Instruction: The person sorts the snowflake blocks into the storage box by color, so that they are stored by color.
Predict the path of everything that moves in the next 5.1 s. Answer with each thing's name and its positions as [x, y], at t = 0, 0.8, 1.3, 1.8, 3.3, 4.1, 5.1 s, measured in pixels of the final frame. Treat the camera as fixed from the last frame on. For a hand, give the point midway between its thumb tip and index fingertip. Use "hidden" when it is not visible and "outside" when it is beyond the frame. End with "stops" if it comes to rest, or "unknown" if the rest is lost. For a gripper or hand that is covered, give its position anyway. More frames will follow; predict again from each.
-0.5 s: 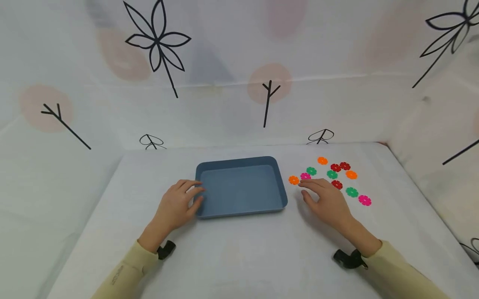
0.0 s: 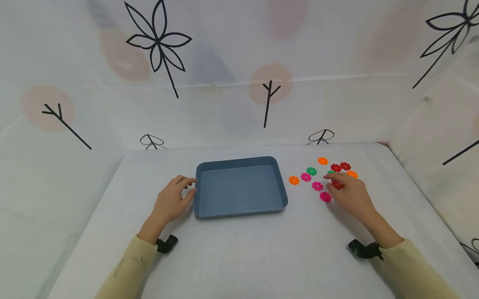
green snowflake block: [331, 174] [331, 174] [332, 174] [332, 174] [294, 159] [248, 158] [217, 172]
right hand: [334, 183] [343, 177] [341, 174] [341, 175] [305, 157] [258, 156] [226, 171]

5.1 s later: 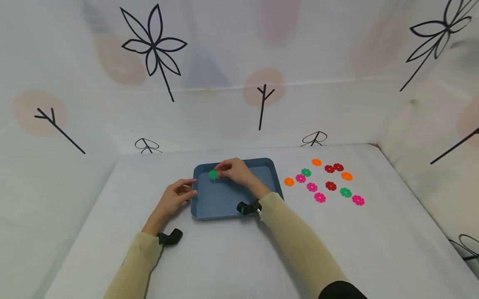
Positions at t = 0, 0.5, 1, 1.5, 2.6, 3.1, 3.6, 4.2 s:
right hand: [222, 173] [223, 177] [222, 177] [222, 177] [223, 167] [245, 153] [286, 155] [315, 168]

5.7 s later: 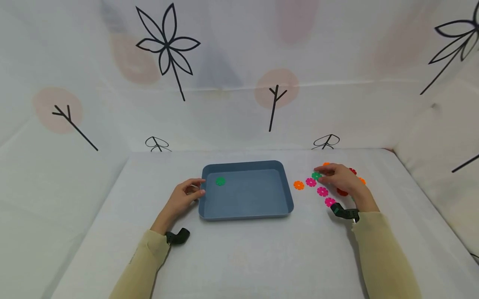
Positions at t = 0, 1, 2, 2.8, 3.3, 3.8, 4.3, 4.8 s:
green snowflake block: [317, 176] [319, 175] [315, 167] [271, 170] [249, 180] [231, 185] [223, 190] [222, 190]
right hand: [325, 176] [327, 174] [326, 165] [282, 168] [257, 177] [240, 183] [231, 187] [231, 188]

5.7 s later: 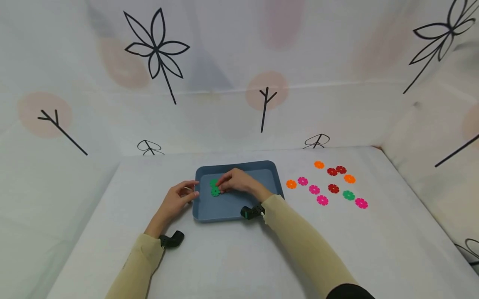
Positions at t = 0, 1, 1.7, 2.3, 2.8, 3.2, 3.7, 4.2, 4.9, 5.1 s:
right hand: [224, 188] [224, 187] [246, 167] [302, 166] [347, 183] [358, 191] [355, 194] [355, 196] [355, 190] [356, 188]

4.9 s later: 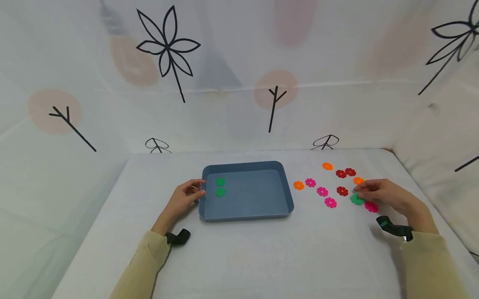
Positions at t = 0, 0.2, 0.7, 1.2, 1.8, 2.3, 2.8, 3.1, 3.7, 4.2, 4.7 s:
green snowflake block: [357, 199] [357, 198] [350, 183] [319, 178] [283, 178] [257, 180] [242, 189] [235, 193] [221, 205] stops
right hand: [364, 193] [366, 191] [359, 177] [328, 174] [293, 173] [265, 177] [252, 186] [243, 190] [230, 202] stops

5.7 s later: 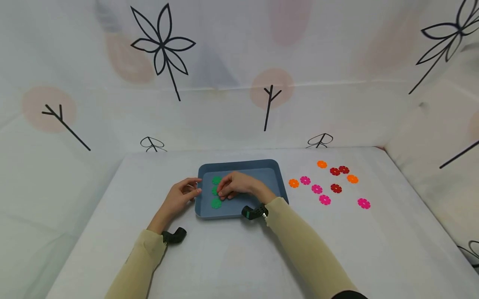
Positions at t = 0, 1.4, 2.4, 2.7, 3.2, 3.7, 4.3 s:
right hand: [224, 195] [291, 158] [354, 168] stops

